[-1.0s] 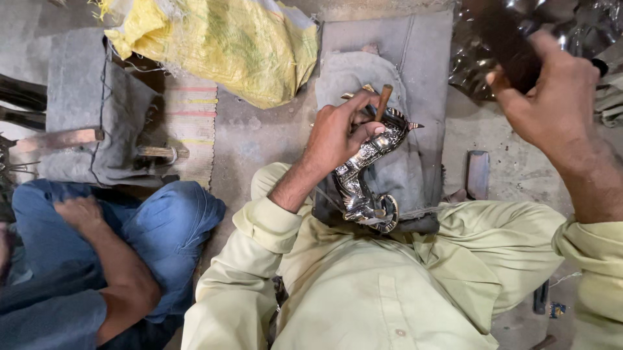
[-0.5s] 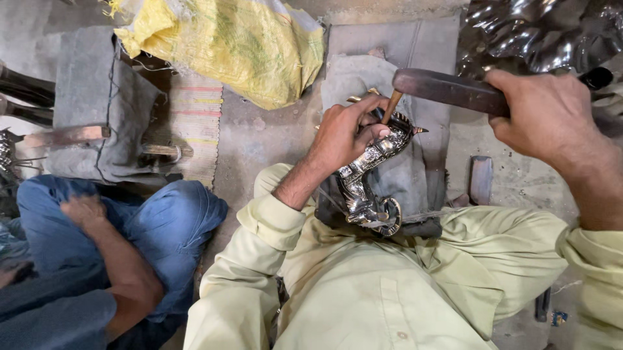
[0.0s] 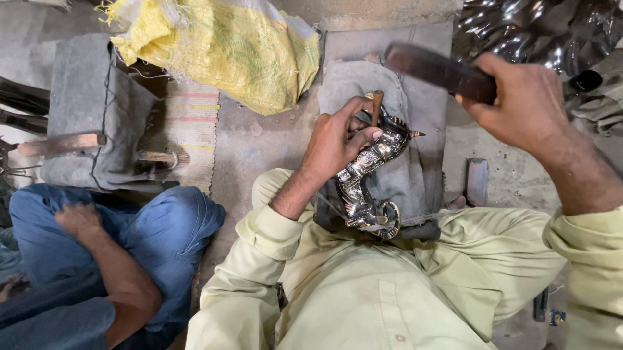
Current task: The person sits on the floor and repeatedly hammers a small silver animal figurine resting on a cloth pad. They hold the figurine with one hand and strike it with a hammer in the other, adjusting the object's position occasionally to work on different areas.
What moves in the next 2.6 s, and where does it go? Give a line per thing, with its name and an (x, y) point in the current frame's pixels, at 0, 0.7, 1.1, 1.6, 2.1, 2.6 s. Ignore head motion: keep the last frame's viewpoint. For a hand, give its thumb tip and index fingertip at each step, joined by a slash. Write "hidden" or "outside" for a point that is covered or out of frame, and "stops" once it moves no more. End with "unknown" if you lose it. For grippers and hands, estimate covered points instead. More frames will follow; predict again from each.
dark bar-shaped mallet: (462, 80) (459, 63) (460, 82) (465, 62) (470, 55) (458, 92)
right hand: (466, 100)/(477, 86) (471, 95)/(473, 67) (476, 101)/(477, 71) (472, 101)/(474, 75) (476, 99)/(481, 79) (472, 103)/(476, 83)

